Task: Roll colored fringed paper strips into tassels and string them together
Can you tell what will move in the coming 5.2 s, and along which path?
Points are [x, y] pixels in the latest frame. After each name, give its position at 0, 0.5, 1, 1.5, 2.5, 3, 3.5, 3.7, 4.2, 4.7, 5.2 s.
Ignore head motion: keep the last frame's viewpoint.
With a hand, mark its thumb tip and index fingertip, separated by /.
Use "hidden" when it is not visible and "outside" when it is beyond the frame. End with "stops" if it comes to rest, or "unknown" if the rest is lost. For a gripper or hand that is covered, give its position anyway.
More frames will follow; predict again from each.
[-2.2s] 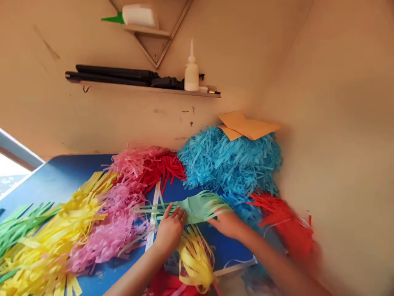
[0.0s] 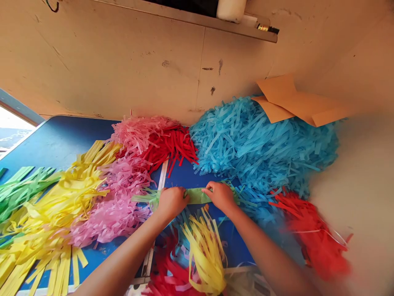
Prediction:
left hand: [187, 195]/[183, 197] [191, 205]/[193, 202] [184, 197]/[188, 194] [187, 193]/[185, 194] [191, 196]/[194, 193] [189, 190]/[190, 193] [186, 190]/[184, 192] [186, 190]/[183, 193] [191, 194]/[193, 196] [193, 191]/[193, 193] [184, 190]/[183, 192]
right hand: [203, 189]/[207, 190] [208, 199]/[204, 194] [213, 193]/[206, 194] [209, 193]/[208, 196] [202, 196]/[204, 197] [201, 192]/[202, 192] [210, 188]/[210, 190] [210, 189]/[211, 191] [203, 193]/[203, 194] [199, 191]/[199, 191] [211, 191]/[212, 192]

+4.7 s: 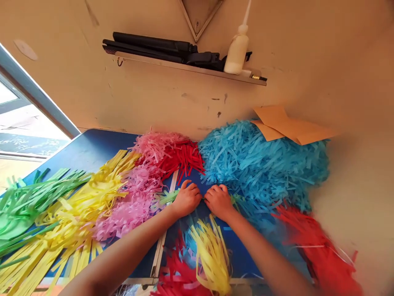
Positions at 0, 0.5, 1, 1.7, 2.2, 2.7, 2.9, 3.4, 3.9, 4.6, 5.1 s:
green fringed paper strip: [202, 197] [204, 200] [205, 199] [205, 199] [207, 225] [181, 220] [179, 234] [195, 245] [213, 236] [217, 242] [219, 238]
left hand: [201, 197]/[201, 200] [193, 197]/[192, 199] [196, 196]/[199, 195] [203, 197]/[205, 199] [195, 210]/[197, 208] [165, 197]/[164, 200] [176, 194]/[168, 207] [206, 213]/[205, 215] [221, 227]/[221, 232] [222, 232]/[222, 239] [219, 234]/[221, 239]
right hand: [206, 199]/[206, 199] [218, 200]/[219, 202] [218, 199]/[220, 201] [207, 197]/[205, 200] [203, 206]/[203, 206] [213, 186]/[210, 185] [220, 182]/[218, 181] [221, 207]/[218, 204] [221, 229]/[225, 225] [223, 235]/[225, 234] [221, 240]/[223, 238]

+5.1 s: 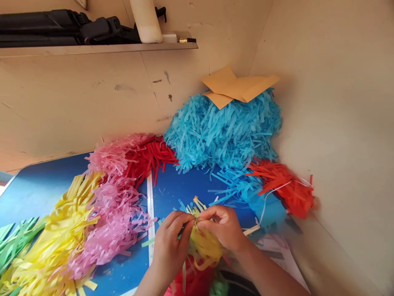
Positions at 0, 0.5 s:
right hand: [196, 224]/[199, 221] [203, 220]/[200, 216]

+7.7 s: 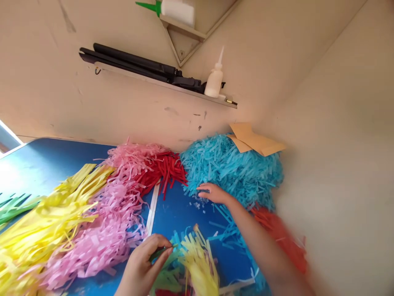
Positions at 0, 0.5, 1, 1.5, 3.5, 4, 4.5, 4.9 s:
green fringed paper strip: [165, 261] [169, 266] [163, 273] [171, 267] hidden hidden outside outside
white string: hidden hidden hidden hidden [260, 245] [268, 253] [257, 294] outside
left hand: [171, 249]/[170, 253] [175, 245]/[174, 248] [169, 244]/[167, 248] [178, 240]/[177, 242] unknown
right hand: [199, 194]/[196, 188] [203, 188]/[199, 186] [205, 199]/[193, 192] [200, 206]/[193, 199] [276, 233]/[271, 240] [300, 247]/[290, 248] outside outside

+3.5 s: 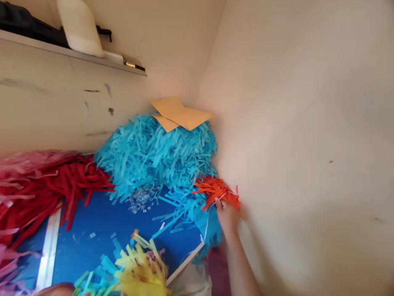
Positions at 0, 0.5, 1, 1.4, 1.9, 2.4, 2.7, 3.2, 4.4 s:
white string: [209, 212] [219, 219] outside outside outside outside outside outside outside
right hand: [215, 199]/[213, 206] [231, 202]/[226, 205] outside outside [305, 278]/[304, 275] outside outside outside outside

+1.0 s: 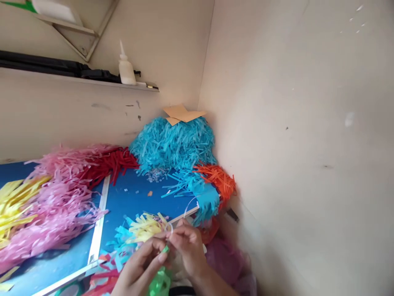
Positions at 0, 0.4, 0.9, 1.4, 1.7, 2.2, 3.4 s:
green fringed paper strip: [160, 275] [167, 281] [166, 289] [153, 293] outside outside outside
white string: [187, 210] [189, 243] [210, 246] [205, 252] [167, 261] [169, 264] [168, 267]
left hand: [168, 257]/[168, 266] [174, 260]/[170, 273] [170, 269]/[166, 279] [157, 268]/[159, 266] [159, 266]/[158, 266] [164, 268]/[161, 269] [167, 274]/[170, 277]
right hand: [170, 241]/[167, 244] [207, 225]/[205, 228] [262, 214]/[266, 216] [216, 238]/[214, 244] [172, 260]/[172, 273] [174, 265]/[172, 277] [169, 271]/[158, 266]

